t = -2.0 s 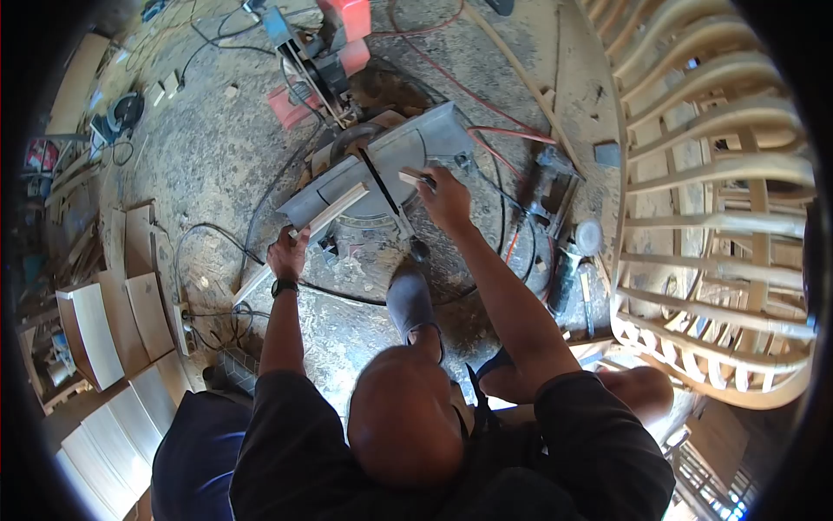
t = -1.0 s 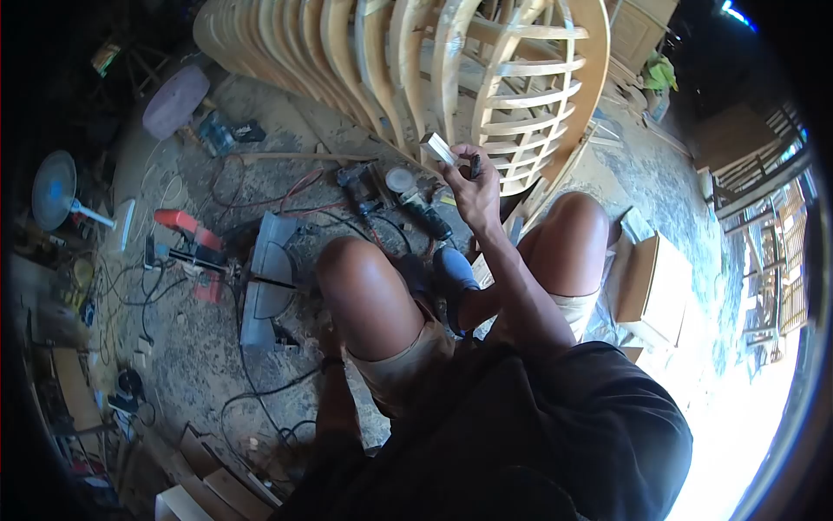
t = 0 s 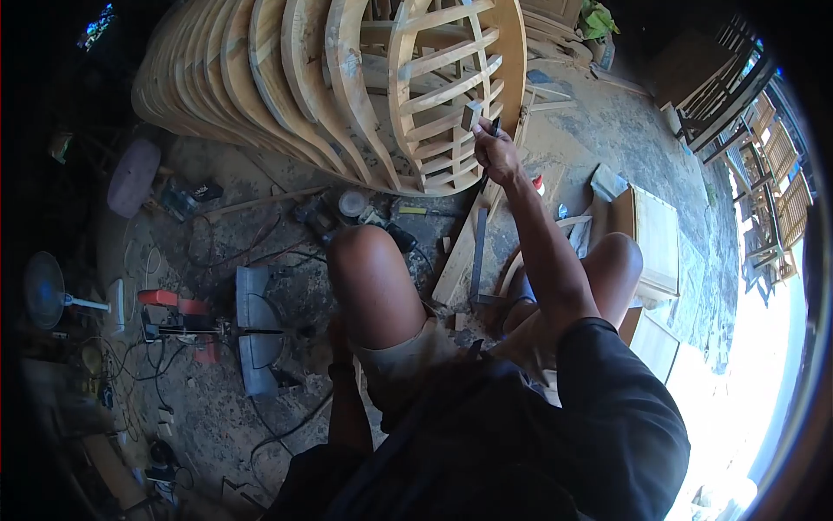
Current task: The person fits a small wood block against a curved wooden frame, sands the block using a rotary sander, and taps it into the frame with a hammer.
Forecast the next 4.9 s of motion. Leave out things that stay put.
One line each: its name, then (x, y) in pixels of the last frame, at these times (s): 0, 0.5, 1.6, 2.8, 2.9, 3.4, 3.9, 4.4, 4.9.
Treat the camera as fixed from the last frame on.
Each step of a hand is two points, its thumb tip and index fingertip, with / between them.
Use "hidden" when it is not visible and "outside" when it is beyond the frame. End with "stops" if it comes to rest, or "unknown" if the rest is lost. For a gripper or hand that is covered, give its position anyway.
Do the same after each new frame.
small wood block: (471, 116) (463, 103) (459, 113) (458, 105) (458, 105) (457, 106) (460, 109) (395, 112) (309, 126)
black marker pen: (495, 126) (491, 119) (478, 117) (477, 121) (481, 118) (482, 117) (482, 118) (469, 232) (464, 247)
left hand: (350, 315)/(351, 314) (367, 148)/(363, 138) (450, 120)/(448, 107) (462, 112)/(447, 111) (462, 112)/(451, 109) (463, 115)/(453, 109) (461, 113)/(447, 107) (432, 123)/(432, 117) (316, 133)/(306, 126)
right hand: (474, 125)/(466, 120) (465, 114)/(472, 107) (456, 123)/(455, 109) (458, 121)/(461, 111) (461, 116)/(463, 105) (465, 115)/(464, 107) (466, 117)/(465, 108) (462, 233)/(463, 236) (429, 236)/(441, 221)

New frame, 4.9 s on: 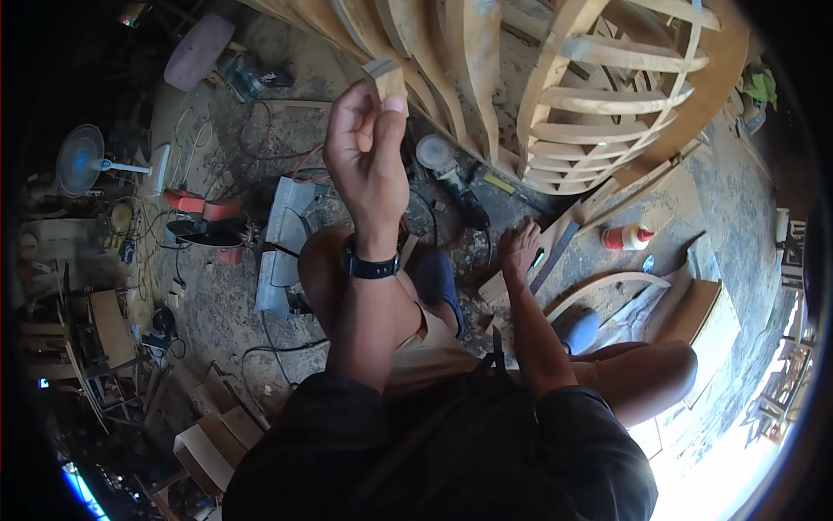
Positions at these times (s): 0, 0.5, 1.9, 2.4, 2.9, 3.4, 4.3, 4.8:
small wood block: (385, 81) (312, 96) (510, 181) (529, 206) (512, 215) (512, 221) (514, 227) (516, 230)
rotary sander (angle grinder): (456, 185) (455, 186) (585, 310) (561, 302) (545, 297) (549, 298) stops
left hand: (393, 98)/(381, 76) (290, 118)/(315, 85) (516, 196)/(514, 168) (534, 216)/(532, 188) (513, 223)/(520, 203) (507, 227)/(519, 209) (504, 231)/(520, 215) (502, 235)/(522, 220)
right hand: (506, 228)/(526, 218) (465, 211)/(462, 194) (606, 318)/(584, 278) (592, 292)/(565, 269) (576, 274)/(558, 260) (578, 274)/(555, 265) (575, 276)/(553, 272) (579, 276)/(553, 276)

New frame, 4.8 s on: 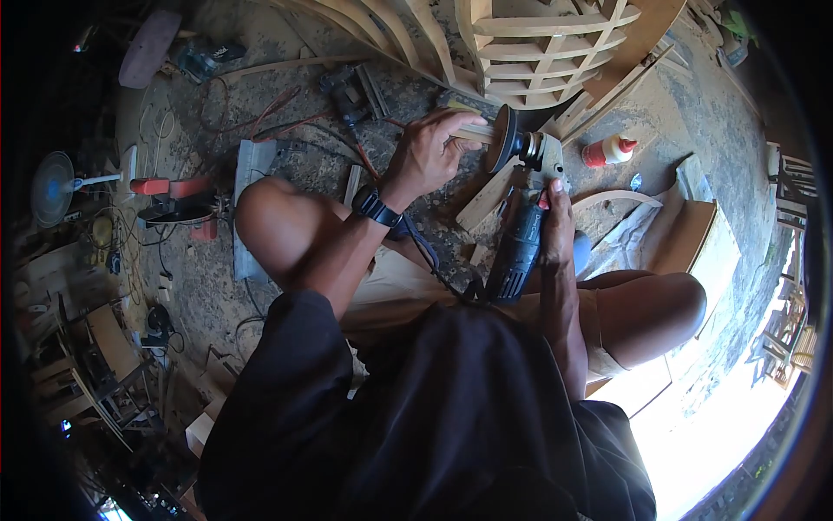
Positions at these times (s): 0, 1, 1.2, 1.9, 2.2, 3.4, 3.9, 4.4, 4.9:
left hand: (459, 139)/(478, 119) (473, 139)/(484, 118) (471, 139)/(484, 119) (486, 129)/(484, 106) (486, 134)/(486, 111) (486, 142)/(489, 121) stops

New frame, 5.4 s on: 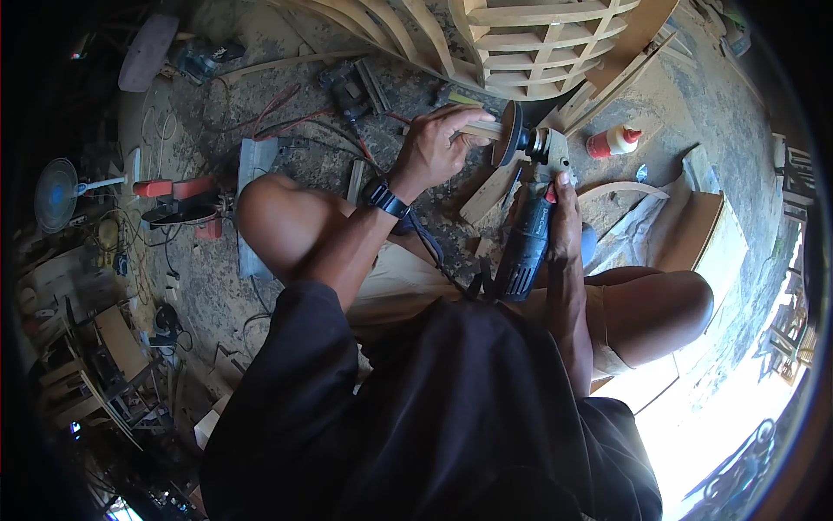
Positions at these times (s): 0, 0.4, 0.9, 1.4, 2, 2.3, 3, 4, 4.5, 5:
small wood block: (480, 129) (477, 121) (480, 127) (481, 128) (487, 128) (493, 60) outside (550, 4) (548, 7) (496, 34)
rotary sander (angle grinder): (535, 207) (535, 207) (535, 207) (535, 208) (536, 208) (561, 200) (584, 201) (584, 191) (583, 164) (572, 180)
left hand: (481, 137)/(487, 114) (472, 129)/(487, 108) (478, 136)/(487, 115) (480, 138)/(488, 116) (489, 139)/(493, 114) (500, 74)/(485, 49) (571, 17)/outside (561, 17)/(540, 3) (561, 20)/outside (505, 39)/(469, 5)

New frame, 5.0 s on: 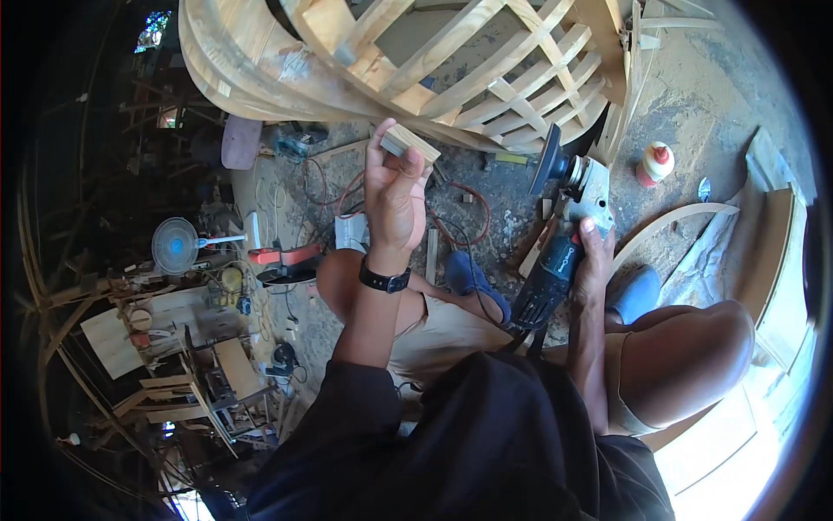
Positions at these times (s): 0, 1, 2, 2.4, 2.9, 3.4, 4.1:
small wood block: (410, 145) (463, 192) (465, 195) (468, 194) (471, 196) (463, 193) (476, 193)
rotary sander (angle grinder): (568, 237) (521, 261) (524, 265) (526, 265) (531, 265) (531, 265) (524, 267)
left hand: (407, 152)/(389, 126) (461, 192)/(462, 177) (465, 195)/(466, 179) (468, 195)/(470, 183) (471, 197)/(473, 184) (460, 191)/(461, 175) (474, 196)/(476, 182)
right hand: (583, 218)/(587, 197) (544, 234)/(518, 229) (548, 237)/(524, 233) (545, 238)/(528, 231) (551, 238)/(532, 231) (549, 237)/(533, 232) (544, 236)/(525, 237)

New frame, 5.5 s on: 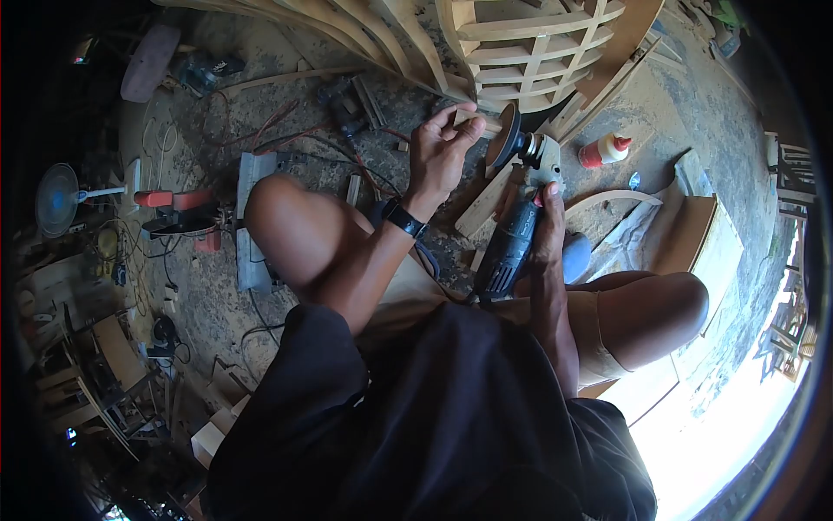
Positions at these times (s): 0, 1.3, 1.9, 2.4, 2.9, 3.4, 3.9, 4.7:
small wood block: (478, 125) (481, 127) (538, 15) (542, 10) (542, 19) (540, 20) (537, 20) (473, 103)
rotary sander (angle grinder): (523, 208) (525, 210) (552, 202) (559, 198) (573, 194) (570, 179) (566, 176) (544, 197)
left hand: (480, 119)/(476, 107) (488, 126)/(483, 112) (545, 27)/(532, 8) (555, 20)/(537, 10) (552, 23)/(537, 20) (555, 26)/(529, 10) (556, 28)/(519, 7) (480, 115)/(473, 90)
right hand: (554, 182)/(524, 177) (563, 184)/(523, 178) (586, 184)/(566, 172) (594, 183)/(575, 170) (601, 187)/(585, 174) (594, 174)/(579, 168) (590, 172)/(571, 168) (576, 181)/(555, 162)

